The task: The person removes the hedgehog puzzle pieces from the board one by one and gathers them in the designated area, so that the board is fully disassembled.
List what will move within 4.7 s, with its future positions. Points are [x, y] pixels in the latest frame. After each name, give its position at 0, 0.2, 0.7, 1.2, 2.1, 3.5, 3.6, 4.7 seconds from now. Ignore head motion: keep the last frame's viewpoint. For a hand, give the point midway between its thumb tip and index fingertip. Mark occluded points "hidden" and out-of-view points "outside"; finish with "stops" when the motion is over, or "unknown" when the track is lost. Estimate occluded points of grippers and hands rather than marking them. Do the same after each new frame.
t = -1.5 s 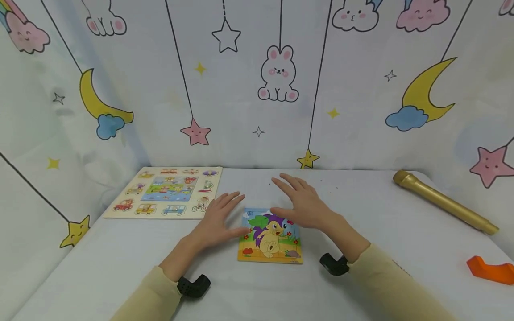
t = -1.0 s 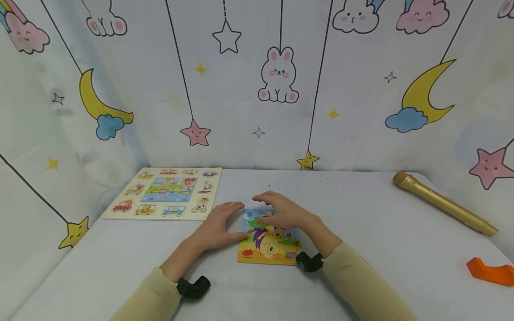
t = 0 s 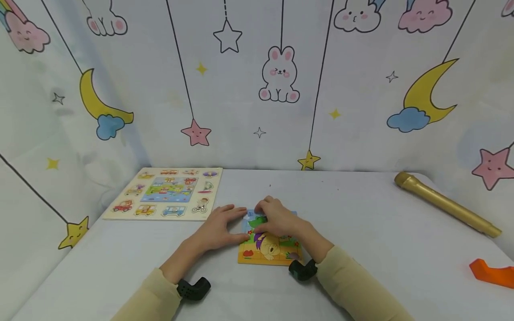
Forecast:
blue sky and green leaf corner puzzle piece: [254, 218] [254, 218] [254, 216] [259, 210] [310, 211] [312, 213] [312, 213] hidden
right hand: [256, 222] [255, 220] [254, 214] [261, 204] [310, 205] [311, 211] [311, 212] [279, 210]

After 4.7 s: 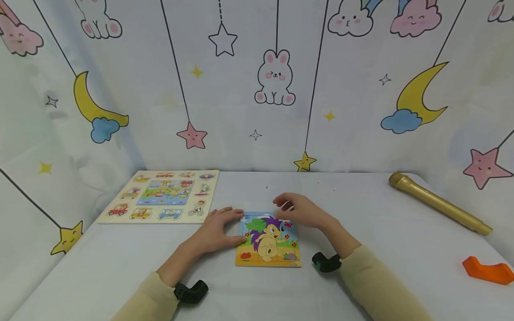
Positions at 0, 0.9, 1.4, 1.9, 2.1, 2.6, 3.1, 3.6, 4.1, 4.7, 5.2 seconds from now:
purple spikes and leaf puzzle piece: [268, 220] [267, 220] [267, 220] [268, 220] [268, 220] [267, 219] [290, 206] [316, 209] [328, 213] stops
right hand: [276, 211] [268, 223] [269, 218] [270, 216] [270, 216] [272, 213] [296, 202] [321, 204] [331, 208] [331, 211] [329, 216]

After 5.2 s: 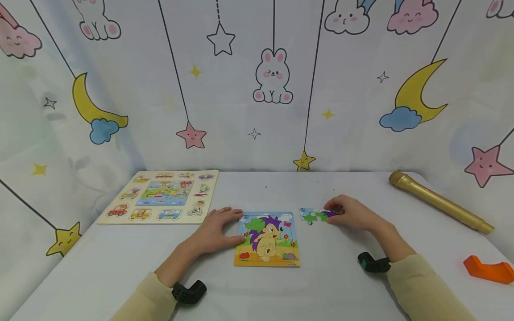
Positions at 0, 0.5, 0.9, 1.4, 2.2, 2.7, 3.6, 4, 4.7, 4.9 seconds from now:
cloud and butterfly corner puzzle piece: [284, 220] [284, 220] [284, 220] [284, 220] [284, 220] [284, 219] [283, 217] [295, 206] [338, 205] [343, 207]
right hand: [328, 216] [326, 215] [326, 215] [309, 208] [278, 224] [279, 225] [280, 217] [293, 205] [334, 201] [339, 203]

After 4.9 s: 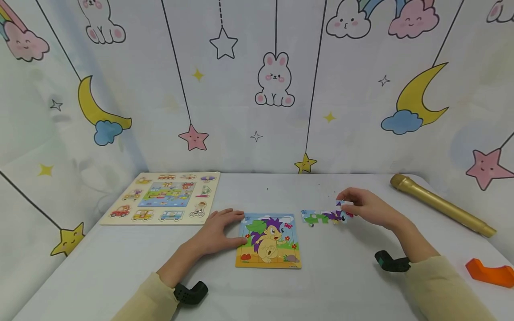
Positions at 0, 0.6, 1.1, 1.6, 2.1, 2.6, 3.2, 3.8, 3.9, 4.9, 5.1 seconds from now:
cloud and butterfly corner puzzle piece: [344, 209] [351, 215] stops
red flowers and purple spikes puzzle piece: [251, 239] [251, 239] [251, 239] [251, 239] [251, 239] [251, 239] [251, 239] [250, 237] [250, 235] [254, 229] [260, 224]
right hand: [341, 206] [347, 212] [347, 213] [347, 214] [334, 207] [285, 208] [255, 229] [255, 236] [255, 234] [258, 225] [267, 218]

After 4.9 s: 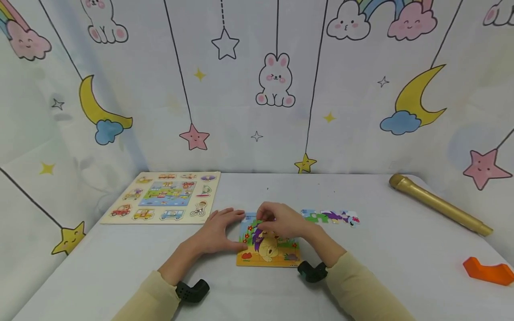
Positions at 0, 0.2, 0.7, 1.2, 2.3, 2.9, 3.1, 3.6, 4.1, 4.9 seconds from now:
red flowers and purple spikes puzzle piece: [255, 228] [261, 223] [298, 225] [314, 232] stops
right hand: [259, 224] [268, 217] [303, 218] [317, 227] [318, 236] [320, 236] [320, 236] [315, 230] [281, 223] [269, 236]

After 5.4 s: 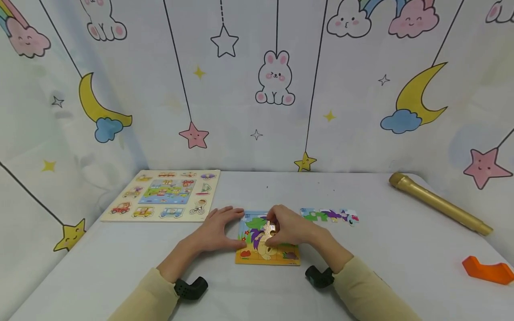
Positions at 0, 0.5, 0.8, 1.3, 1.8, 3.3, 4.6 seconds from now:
yellow hedgehog body puzzle piece: [268, 233] [268, 232] [267, 230] [274, 225] [306, 224] [335, 234] [334, 234]
right hand: [267, 233] [264, 232] [266, 228] [271, 217] [305, 212] [335, 235] [335, 237]

